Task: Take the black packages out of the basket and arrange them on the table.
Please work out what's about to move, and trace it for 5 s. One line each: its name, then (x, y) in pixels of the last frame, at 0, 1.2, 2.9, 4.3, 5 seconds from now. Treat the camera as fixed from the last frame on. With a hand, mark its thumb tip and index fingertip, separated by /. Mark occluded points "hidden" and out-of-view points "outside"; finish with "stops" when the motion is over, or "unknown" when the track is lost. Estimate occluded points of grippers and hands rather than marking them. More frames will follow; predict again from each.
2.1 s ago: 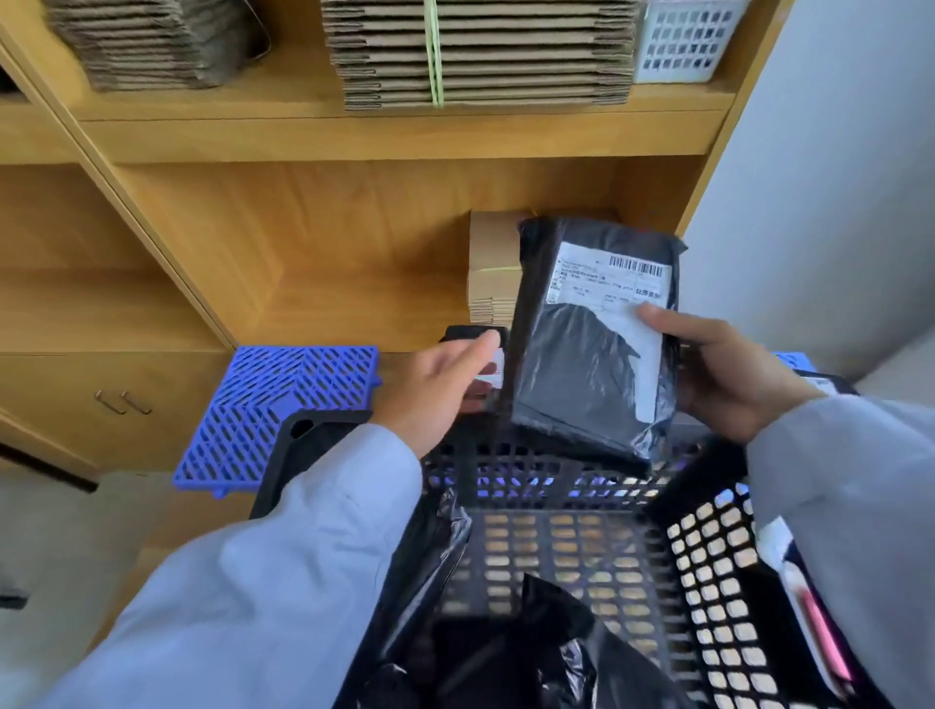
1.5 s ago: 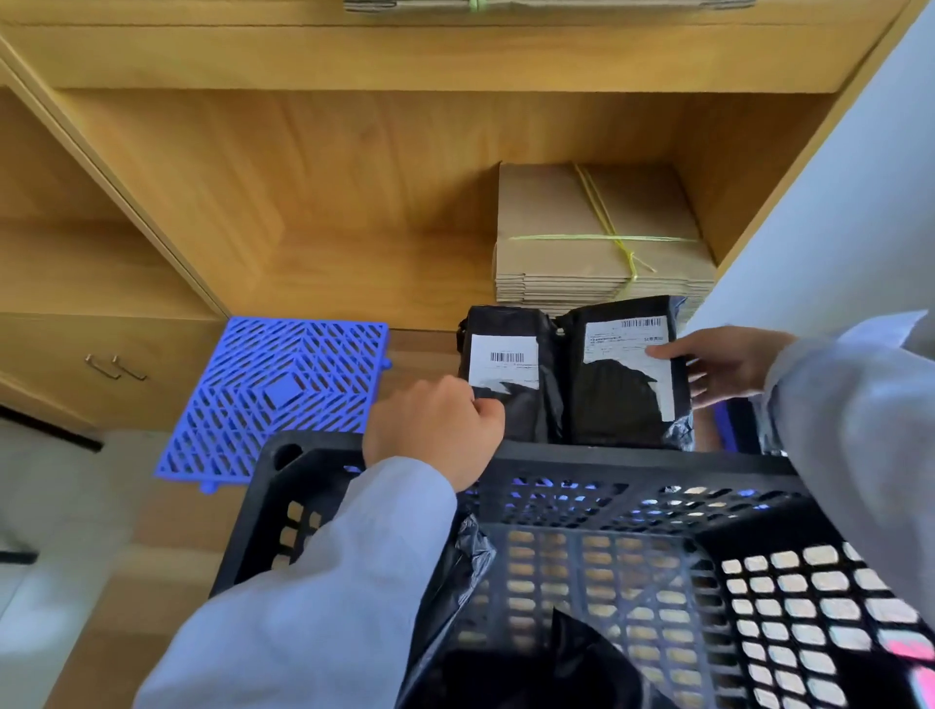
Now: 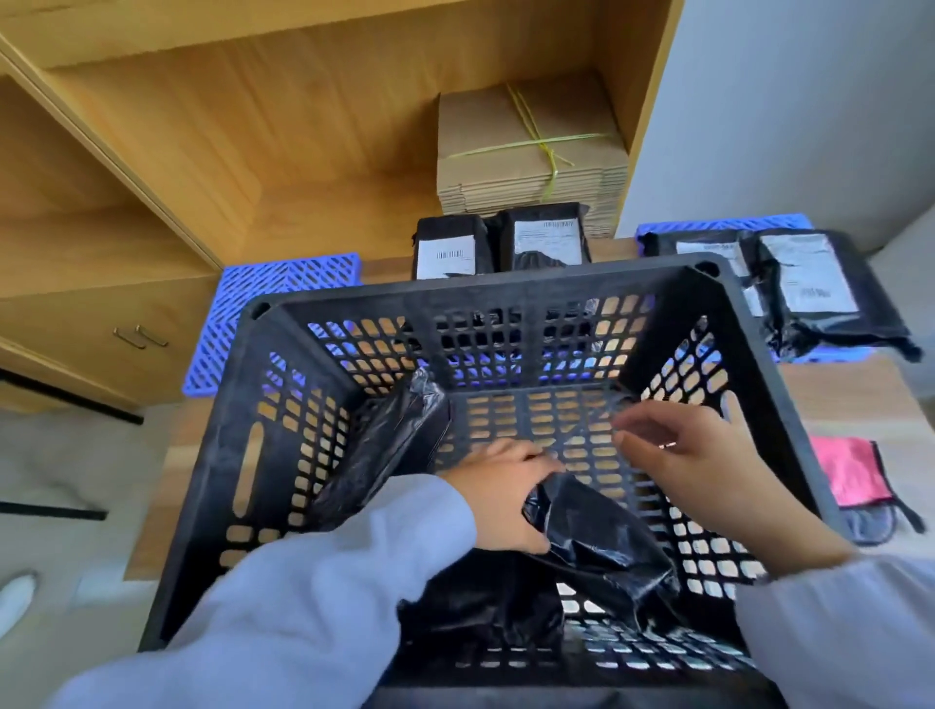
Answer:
plain black wrinkled package: (599, 544) (589, 451) (385, 375) (227, 330) (213, 328)
black plastic basket: (504, 475) (504, 475) (504, 475) (448, 456) (528, 472)
left hand: (547, 537)/(563, 458) (577, 483)/(596, 449) (338, 413)/(333, 385) (199, 347)/(194, 348) (153, 306)/(158, 289)
right hand: (613, 437)/(608, 434) (692, 357)/(676, 363) (424, 440)/(428, 373) (237, 302)/(276, 308) (355, 406)/(356, 407)

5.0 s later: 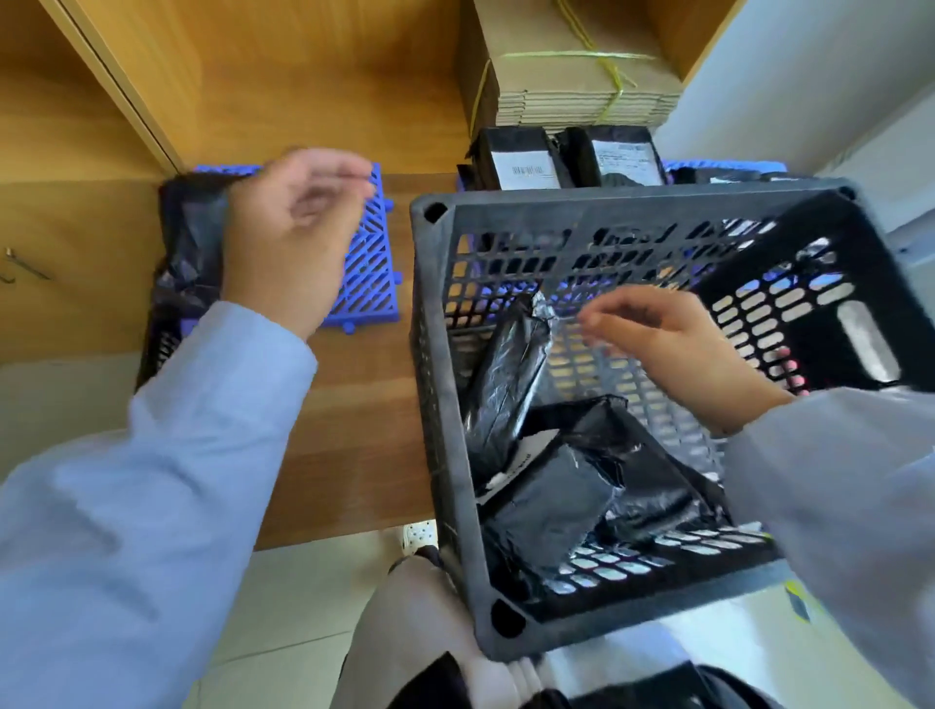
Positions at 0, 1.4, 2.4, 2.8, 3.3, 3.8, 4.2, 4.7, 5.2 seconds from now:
black package with large torn label: (541, 504) (673, 419) (743, 344) (735, 328) (720, 296) (648, 190) (457, 123) (424, 10) (491, 87)
left hand: (360, 191)/(372, 166) (749, 427)/(685, 270) (779, 365)/(691, 293) (708, 341)/(693, 320) (696, 334)/(638, 290) (586, 257)/(552, 206) (401, 202)/(382, 154) (388, 86)/(396, 68) (481, 113)/(458, 96)
right hand: (586, 321)/(579, 324) (699, 375)/(661, 422) (780, 350)/(719, 318) (779, 342)/(734, 318) (760, 293)/(733, 294) (696, 179)/(631, 179) (515, 95)/(458, 103) (642, 74)/(617, 86) (715, 179)/(703, 205)

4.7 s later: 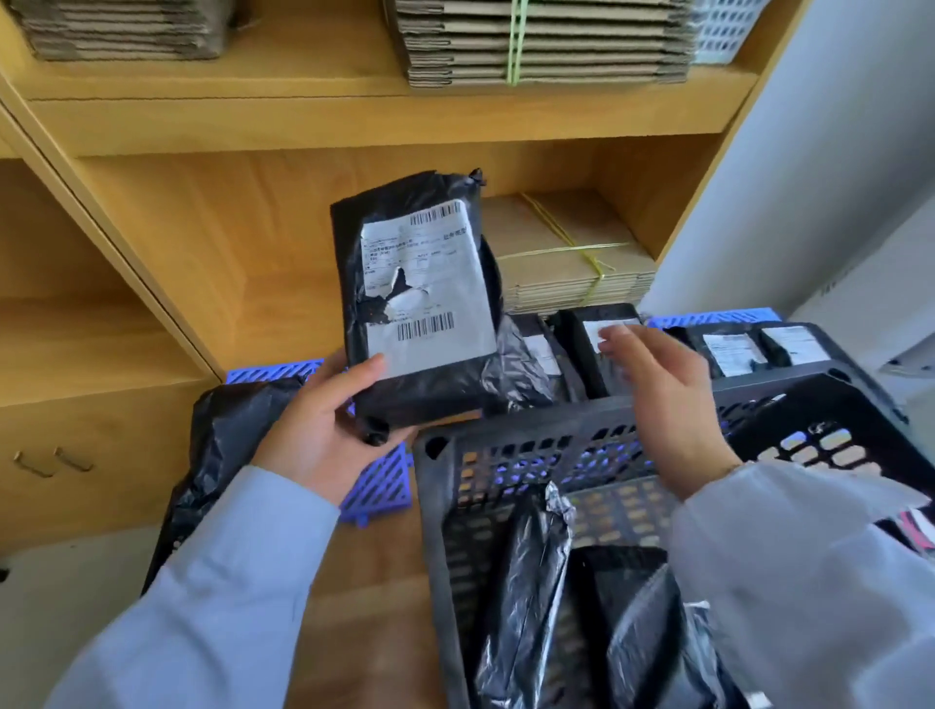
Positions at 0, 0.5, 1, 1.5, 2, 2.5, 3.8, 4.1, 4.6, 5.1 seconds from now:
black package with large torn label: (419, 297) (471, 310) (422, 334) (609, 239) (784, 304) (712, 358) (731, 336) stops
plain black package: (650, 636) (650, 636) (650, 636) (650, 636) (650, 636) (650, 636) (657, 644) (659, 643) (702, 549) (740, 535)
left hand: (389, 368)/(397, 340) (478, 329)/(458, 310) (428, 376)/(431, 347) (668, 284)/(645, 256) (807, 368)/(777, 344) (798, 375)/(778, 356) (671, 620)/(618, 612) (683, 596)/(642, 598) (657, 525)/(662, 523) (784, 536)/(762, 542)
right hand: (611, 330)/(591, 339) (704, 374)/(700, 393) (709, 373)/(696, 392) (759, 281)/(735, 283) (911, 323)/(891, 329) (805, 383)/(808, 388) (704, 616)/(704, 622) (703, 591)/(699, 604) (773, 567)/(741, 537) (840, 578)/(839, 535)

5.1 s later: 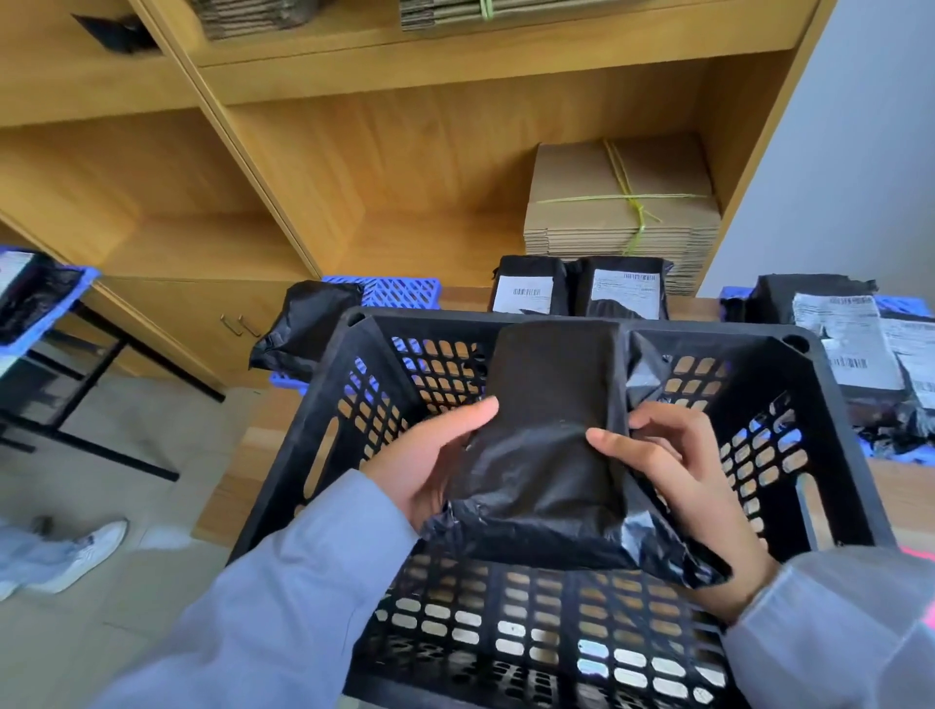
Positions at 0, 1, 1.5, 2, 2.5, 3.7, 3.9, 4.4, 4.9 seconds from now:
plain black package: (555, 446) (329, 247) (298, 268) (368, 323) (371, 334) (365, 329) stops
plain black package: (439, 464) (439, 464) (439, 464) (439, 464) (439, 464) (439, 464) (457, 456) stops
left hand: (507, 414)/(529, 435) (206, 289)/(273, 304) (279, 312)/(294, 310) (356, 349)/(367, 357) (362, 353)/(370, 373) (449, 385)/(444, 381) (479, 456)/(437, 402) (466, 475)/(439, 449) (448, 478)/(445, 423)
right hand: (595, 490)/(584, 441) (325, 269)/(331, 254) (390, 217)/(407, 246) (464, 244)/(480, 291) (457, 246)/(474, 301) (496, 368)/(485, 372) (554, 449)/(546, 460) (587, 478)/(575, 486) (585, 451)/(563, 484)

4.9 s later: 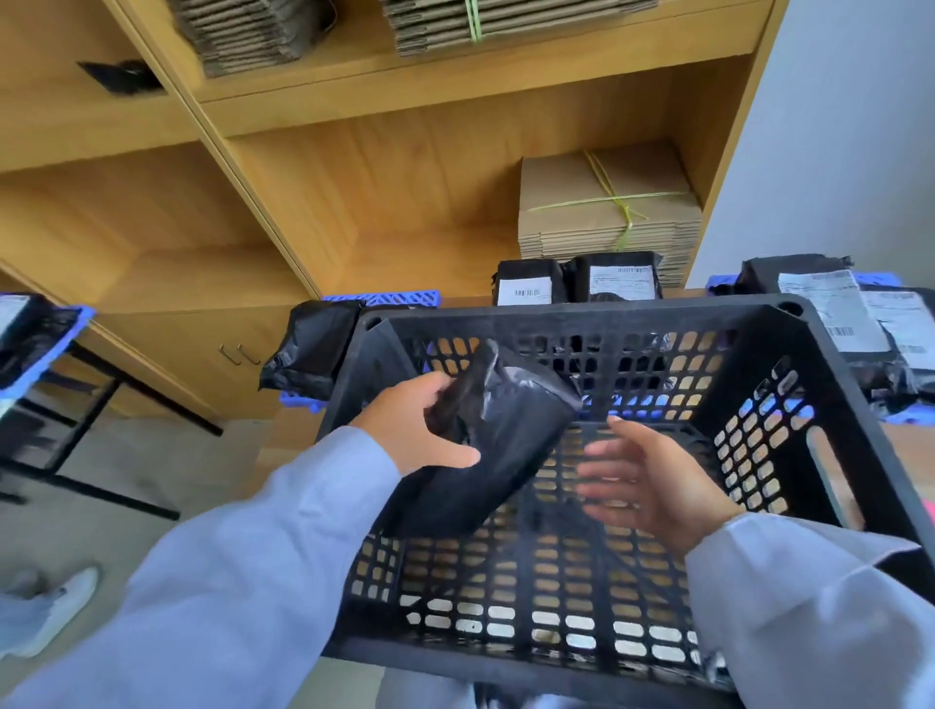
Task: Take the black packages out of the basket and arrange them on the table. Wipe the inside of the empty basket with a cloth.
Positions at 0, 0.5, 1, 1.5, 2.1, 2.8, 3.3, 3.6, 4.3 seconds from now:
plain black package: (482, 446) (540, 459) (447, 383) (278, 308) (280, 319) (304, 334) (302, 335) (305, 324) (305, 324)
left hand: (480, 458)/(470, 409) (449, 479)/(507, 436) (338, 411)/(336, 334) (214, 361)/(240, 358) (250, 335)/(263, 349) (282, 350)/(289, 373) (233, 348)/(259, 369) (253, 302)/(250, 312) (794, 383)/(774, 394)
right hand: (605, 423)/(587, 458) (584, 420)/(537, 447) (483, 396)/(450, 395) (274, 326)/(286, 321) (333, 343)/(355, 320) (330, 345)/(353, 325) (324, 332)/(342, 327) (320, 321)/(324, 324) outside

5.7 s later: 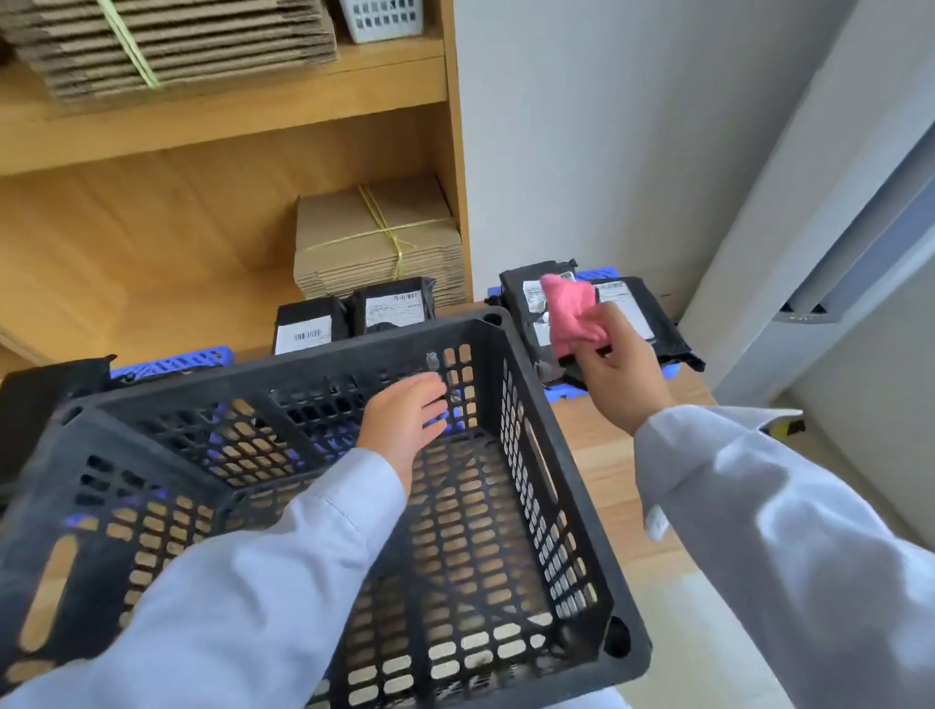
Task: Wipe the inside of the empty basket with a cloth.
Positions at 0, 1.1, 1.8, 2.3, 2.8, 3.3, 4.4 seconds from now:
pink and gray cloth: (571, 314) hidden (321, 362) (247, 376) (467, 331) (442, 338) (211, 372)
left hand: (435, 387)/(442, 378) (463, 338)/(466, 318) (329, 379)/(321, 335) (256, 386)/(261, 349) (459, 342)/(451, 297) (395, 374)/(416, 323) (263, 373)/(278, 331)
right hand: (584, 343)/(577, 333) (478, 293)/(504, 323) (466, 302)/(499, 317) (492, 342)/(480, 312) (494, 358)/(492, 316) (505, 361)/(492, 298) (408, 367)/(410, 314)

